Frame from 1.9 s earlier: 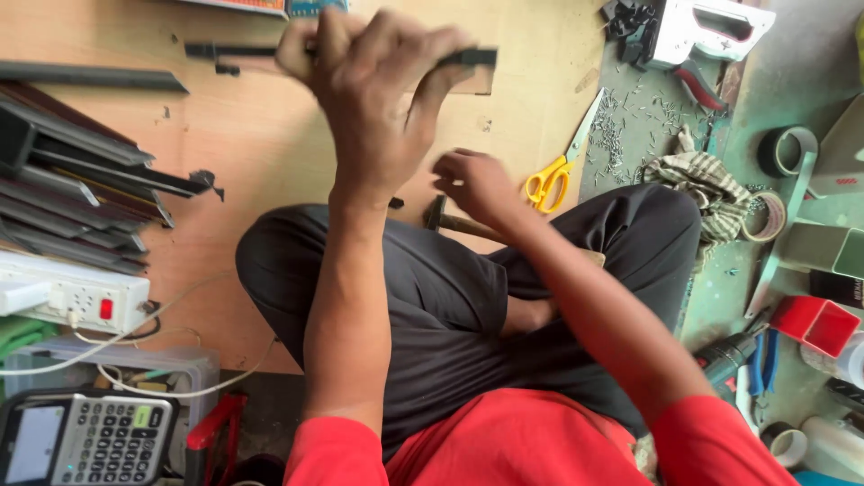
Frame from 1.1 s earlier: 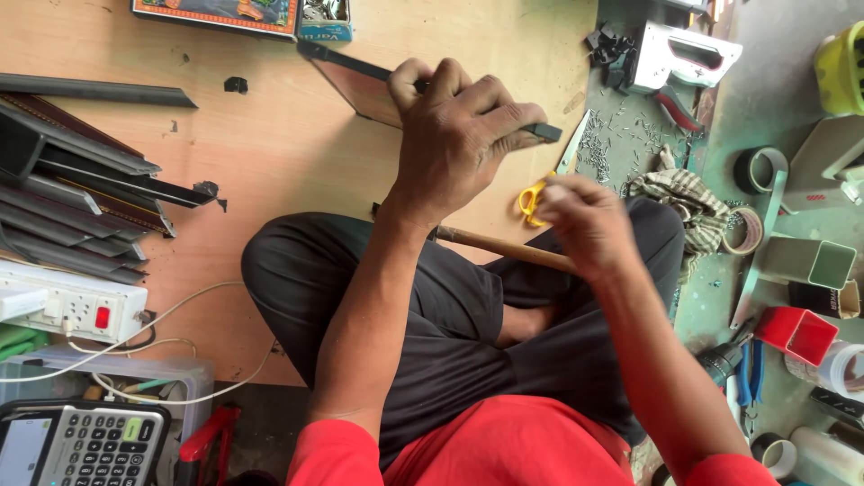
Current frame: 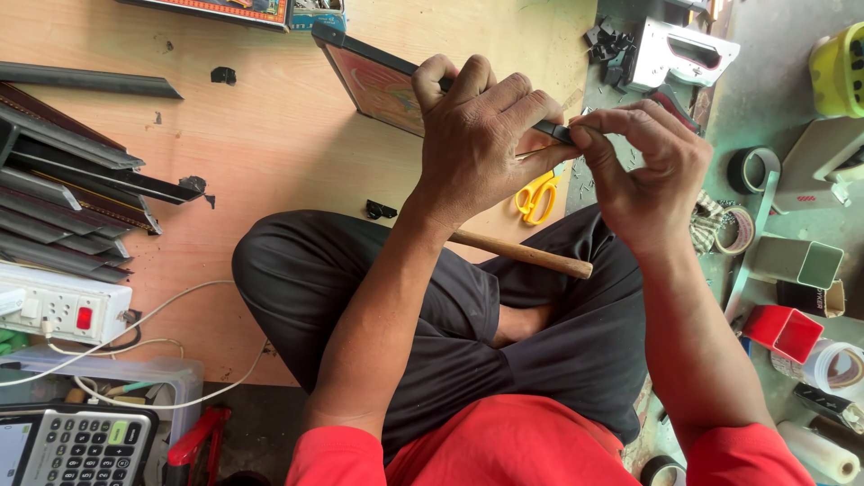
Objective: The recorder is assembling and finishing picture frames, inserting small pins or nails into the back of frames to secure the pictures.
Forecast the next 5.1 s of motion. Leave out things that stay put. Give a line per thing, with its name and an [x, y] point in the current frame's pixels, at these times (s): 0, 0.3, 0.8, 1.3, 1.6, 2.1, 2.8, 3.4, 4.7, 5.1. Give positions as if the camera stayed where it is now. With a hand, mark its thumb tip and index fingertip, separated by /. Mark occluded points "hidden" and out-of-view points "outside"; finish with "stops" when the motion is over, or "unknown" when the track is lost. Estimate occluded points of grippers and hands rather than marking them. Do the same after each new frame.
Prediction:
orange and pink framed deity picture: [412, 92] [413, 86] [411, 87] [422, 82] [428, 80] [431, 81] [428, 86] [416, 85] [513, 89] [537, 75]
wooden-handled hammer: [510, 250] [510, 250] [510, 250] [535, 235] [733, 163] [676, 165] [781, 188] [500, 248] stops
left hand: [584, 152]/[555, 120] [573, 142]/[561, 113] [568, 127]/[562, 120] [572, 135]/[563, 120] [570, 132]/[562, 120] [573, 135]/[558, 121] [561, 131]/[556, 115] [533, 102]/[518, 86] [396, 93]/[393, 83] [397, 93]/[387, 70]
right hand: [575, 131]/[582, 125] [573, 129]/[577, 122] [575, 151]/[575, 122] [537, 245]/[521, 214] [690, 227]/[693, 202] [689, 228]/[694, 191] [687, 219]/[682, 178] [556, 237]/[548, 220] [579, 102]/[580, 101] [411, 84]/[415, 80]

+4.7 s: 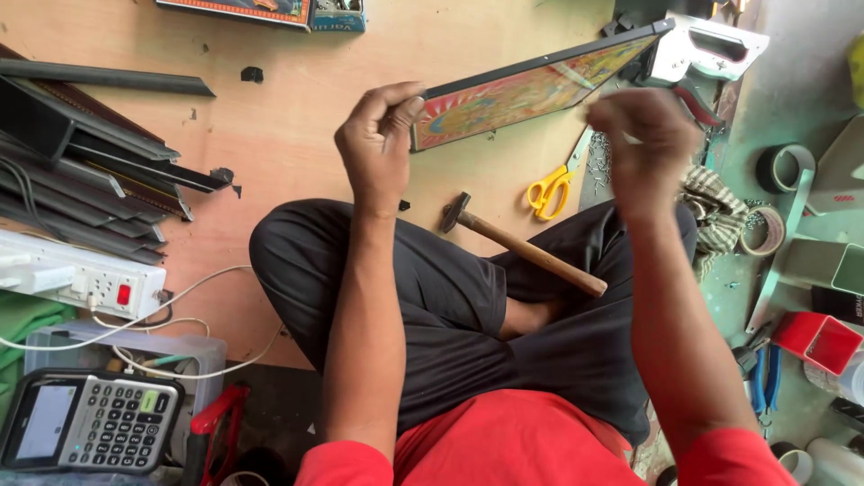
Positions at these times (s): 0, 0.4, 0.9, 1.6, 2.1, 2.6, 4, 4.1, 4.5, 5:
orange and pink framed deity picture: [533, 92] [551, 77] [551, 82] [540, 87] [552, 81] [540, 89] outside outside outside outside
blue framed Hanuman picture: [236, 8] [236, 8] [236, 8] [236, 8] [236, 8] [236, 8] [236, 8] outside outside outside
wooden-handled hammer: [520, 247] [520, 247] [520, 247] [535, 237] [532, 115] [487, 118] [530, 244] stops
left hand: [418, 95]/[415, 86] [419, 95]/[410, 73] [429, 100]/[432, 88] [430, 99]/[428, 95] [432, 100]/[429, 96] [422, 103]/[390, 55] [262, 21]/[246, 44] [271, 23]/[277, 26] [263, 5]/outside outside
right hand: [600, 104]/[601, 104] [433, 87]/[437, 82] [429, 98]/[434, 88] [532, 248]/[524, 221] [560, 166]/[559, 116] [539, 168]/[523, 119] outside outside [709, 43]/[708, 36] [629, 96]/[640, 81]

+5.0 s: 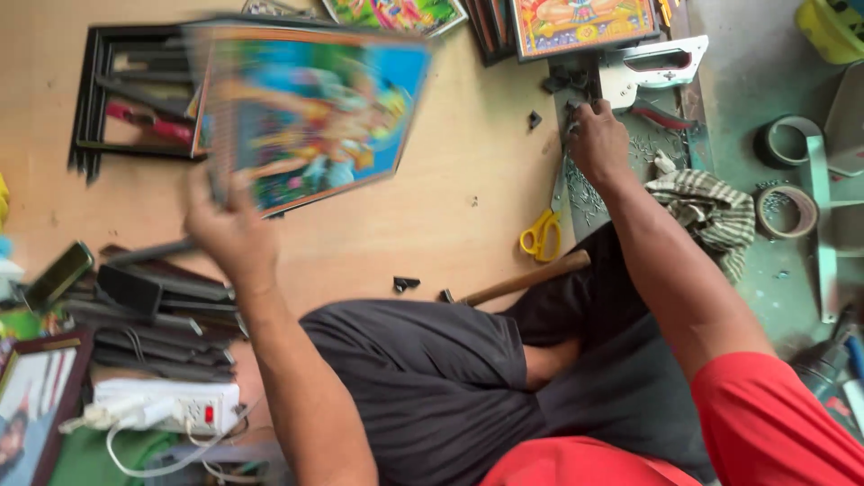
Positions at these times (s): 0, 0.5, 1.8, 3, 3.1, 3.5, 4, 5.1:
blue framed Hanuman picture: [311, 115] hidden [304, 264] [309, 261] stops
wooden-handled hammer: [516, 283] [516, 283] [516, 283] [516, 283] [516, 283] [516, 283] [516, 283] [475, 291]
black plastic corner cap: hidden [560, 126] [450, 224] [458, 219] stops
left hand: [239, 168]/[229, 164] [313, 208]/[285, 191] [452, 227]/[437, 215] [473, 222]/[449, 212] [471, 223]/[448, 213] [470, 225]/[440, 217] [468, 227]/[441, 217] [457, 218]/[449, 220]
right hand: [574, 133]/[578, 117] [561, 131]/[568, 120] [469, 230]/[451, 218] [573, 167]/[573, 167] [571, 165]/[571, 161] [495, 204]/[499, 201] [465, 213]/[467, 212] [497, 277]/[488, 262]

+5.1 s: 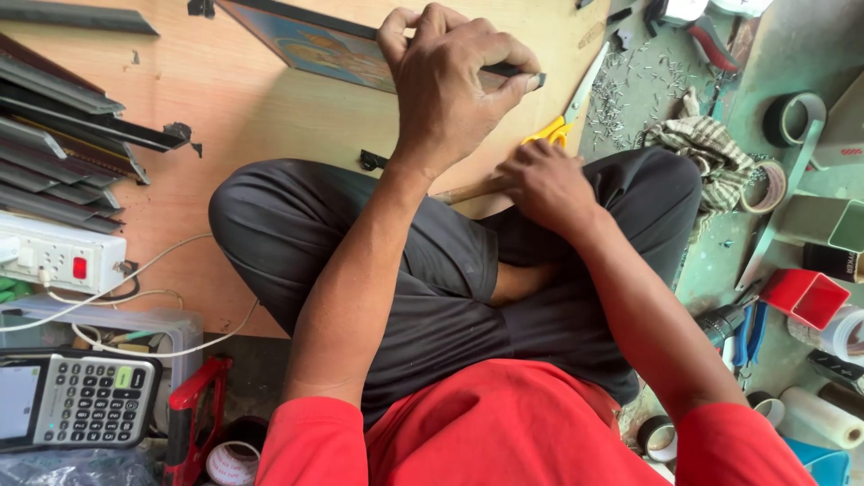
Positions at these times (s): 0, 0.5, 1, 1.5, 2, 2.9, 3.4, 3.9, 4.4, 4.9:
blue framed Hanuman picture: [354, 54] [355, 50] [360, 45] [360, 48] [362, 71] [516, 42] [521, 48] [486, 63] [513, 53] [524, 51]
wooden-handled hammer: [493, 186] [592, 168] [699, 120] [715, 109] [620, 135] [493, 229] stops
left hand: [538, 77]/[529, 76] [539, 77]/[527, 70] [539, 79]/[527, 73] [531, 89]/[530, 63] [527, 92]/[516, 73] [415, 24]/outside [425, 39]/[423, 9] [416, 37]/[414, 13] [420, 36]/[421, 16] [422, 36]/[423, 37]
right hand: [512, 179]/[507, 159] [615, 186]/[613, 171] [690, 181]/[711, 147] [701, 184]/[706, 155] [667, 198]/[667, 152] [617, 123]/[623, 115] [651, 80]/[655, 83] [471, 16]/[482, 8] [436, 25]/[439, 15] [471, 117]/[456, 82]

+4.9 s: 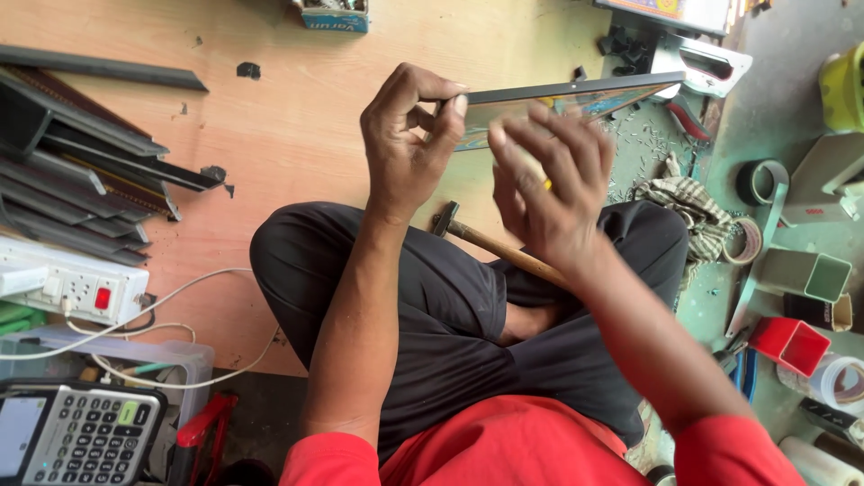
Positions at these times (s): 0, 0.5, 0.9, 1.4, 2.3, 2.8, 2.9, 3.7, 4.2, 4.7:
blue framed Hanuman picture: [547, 108] [553, 108] [541, 115] [533, 119] [399, 108] [397, 104] [391, 104] [391, 109] stops
wooden-handled hammer: [506, 251] [557, 186] [619, 112] [580, 100] [516, 252] stops
black plastic corner cap: hidden hidden hidden hidden hidden [621, 89] [615, 89] [533, 117] [553, 125] [549, 128]
left hand: [458, 92]/[461, 93] [460, 90]/[461, 93] [463, 94]/[465, 99] [452, 101]/[453, 85] [536, 131]/[490, 97] [562, 133]/[499, 106] [561, 133]/[503, 102] [560, 157]/[512, 106] [570, 133]/[529, 104] [559, 141]/[534, 113]
right hand: [496, 161]/[487, 131] [598, 242]/[583, 225] [632, 157]/[643, 106] [682, 162]/[659, 141] [590, 128]/[602, 103] [613, 92]/[621, 72] [605, 96]/[614, 70] [550, 133]/[541, 111] [588, 173]/[610, 143] [609, 151]/[616, 152]

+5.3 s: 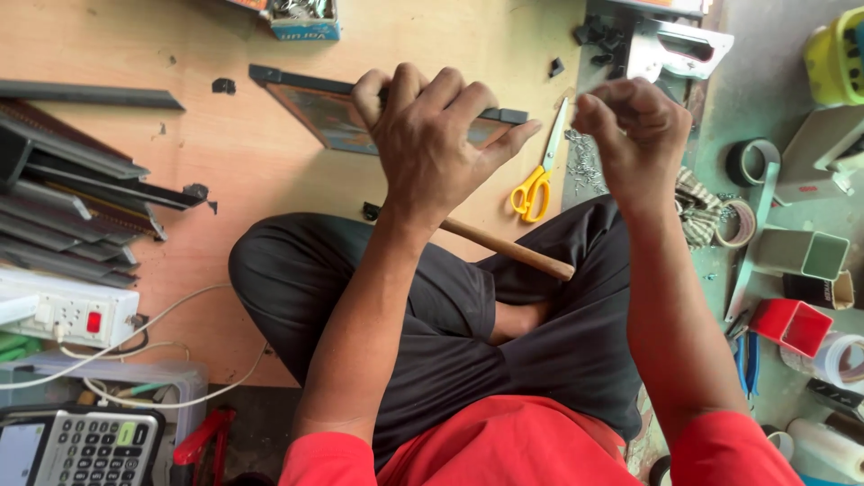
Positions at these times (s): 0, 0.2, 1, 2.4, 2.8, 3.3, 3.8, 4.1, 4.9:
blue framed Hanuman picture: [358, 113] [354, 114] [352, 114] [361, 106] [376, 108] [372, 110] [382, 115] [469, 109] [497, 115]
wooden-handled hammer: [499, 246] [499, 246] [499, 246] [686, 157] [599, 139] [634, 137] [498, 272] [502, 263] [502, 263]
left hand: [541, 128]/[486, 109] [532, 121]/[488, 105] [520, 121]/[508, 114] [522, 115]/[509, 113] [513, 119]/[504, 97] [510, 117]/[500, 97] [501, 109]/[482, 92] [372, 90]/[359, 81] [401, 124]/[388, 111]
right hand: [583, 98]/[585, 105] [529, 104]/[539, 104] [520, 118]/[527, 111] [694, 207]/[721, 176] [651, 193]/[644, 148] [705, 208]/[685, 211] [533, 290]/[520, 267] [581, 172]/[597, 149] [601, 131]/[605, 130]

